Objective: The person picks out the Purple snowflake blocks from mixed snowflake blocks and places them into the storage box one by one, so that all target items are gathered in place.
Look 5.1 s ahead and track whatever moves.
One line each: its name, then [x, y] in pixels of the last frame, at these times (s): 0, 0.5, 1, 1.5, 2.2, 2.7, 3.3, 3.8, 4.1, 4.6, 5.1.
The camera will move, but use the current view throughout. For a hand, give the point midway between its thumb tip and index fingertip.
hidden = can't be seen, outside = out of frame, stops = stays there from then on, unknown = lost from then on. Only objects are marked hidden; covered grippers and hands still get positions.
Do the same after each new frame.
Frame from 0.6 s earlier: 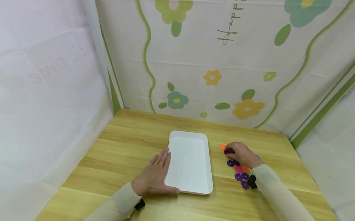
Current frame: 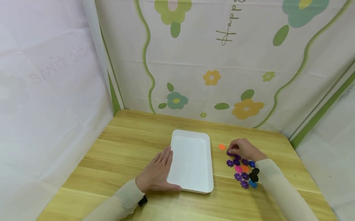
purple snowflake block: [230, 153] [222, 146] [199, 141] [182, 139] [179, 140] stops
purple snowflake block: [230, 163] [230, 163] [230, 163] [230, 163] [230, 163] [230, 163] [230, 163] [230, 163] [229, 163] [230, 165] [224, 155]
right hand: [230, 153] [224, 146] [201, 141] [184, 138] [181, 139] [188, 141] [222, 152] [230, 165] [230, 165] [230, 165] [227, 154]

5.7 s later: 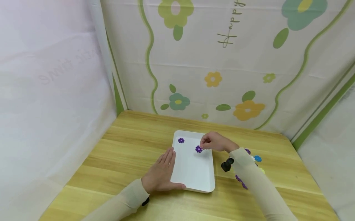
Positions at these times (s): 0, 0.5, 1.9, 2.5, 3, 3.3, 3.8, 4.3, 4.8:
purple snowflake block: [199, 149] [182, 147] stops
purple snowflake block: [245, 185] [245, 185] [245, 185] [245, 185] [245, 185] [246, 185] [244, 185] [238, 178] [214, 161]
right hand: [201, 148] [185, 147] [201, 146] [231, 161] [244, 183] [246, 188] [245, 190] [240, 177] [216, 161]

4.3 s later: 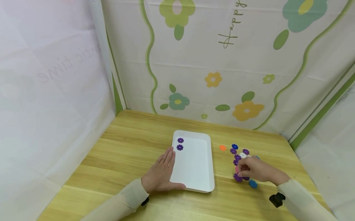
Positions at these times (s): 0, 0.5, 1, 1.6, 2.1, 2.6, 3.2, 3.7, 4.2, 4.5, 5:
purple snowflake block: [238, 177] [214, 161] [190, 156] [181, 155] stops
purple snowflake block: [246, 178] [246, 178] [246, 178] [246, 178] [246, 178] [246, 178] [246, 178] [246, 178] [245, 176] [246, 176] [235, 168]
right hand: [239, 177] [216, 161] [191, 155] [182, 154] [182, 155] [202, 157] [235, 168] [247, 179] [246, 178] [247, 179] [238, 169]

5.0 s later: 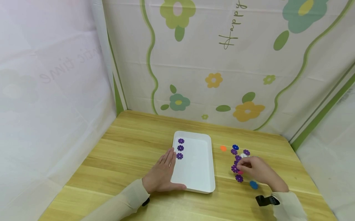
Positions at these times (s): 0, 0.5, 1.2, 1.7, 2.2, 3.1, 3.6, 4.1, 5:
purple snowflake block: [235, 168] [216, 160] [185, 159] [179, 164] stops
purple snowflake block: [239, 178] [239, 178] [239, 178] [239, 178] [239, 178] [239, 178] [239, 178] [238, 176] [222, 169]
right hand: [238, 170] [219, 161] [187, 160] [180, 163] [182, 164] [230, 170] [241, 183] [238, 181] [225, 170]

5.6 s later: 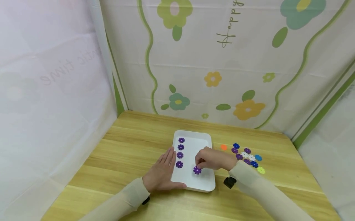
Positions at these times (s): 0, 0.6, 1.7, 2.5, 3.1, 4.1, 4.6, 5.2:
purple snowflake block: [197, 170] [180, 175] stops
purple snowflake block: [235, 150] [235, 150] hidden [234, 150] [234, 150] [226, 145] [207, 141] [200, 142]
right hand: [197, 170] [181, 173] [208, 161] [235, 153] [234, 153] [228, 145] [209, 140] [201, 141]

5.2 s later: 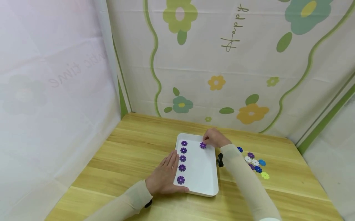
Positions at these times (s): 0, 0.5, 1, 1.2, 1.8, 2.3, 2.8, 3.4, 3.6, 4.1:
purple snowflake block: [251, 155] [251, 155] [251, 155] [251, 155] [251, 154] [251, 155] [251, 156] [237, 150] [226, 148] [210, 148]
right hand: [204, 144] [205, 144] [222, 142] [235, 145] [253, 156] [253, 157] [253, 156] [238, 149] [228, 147] [211, 147]

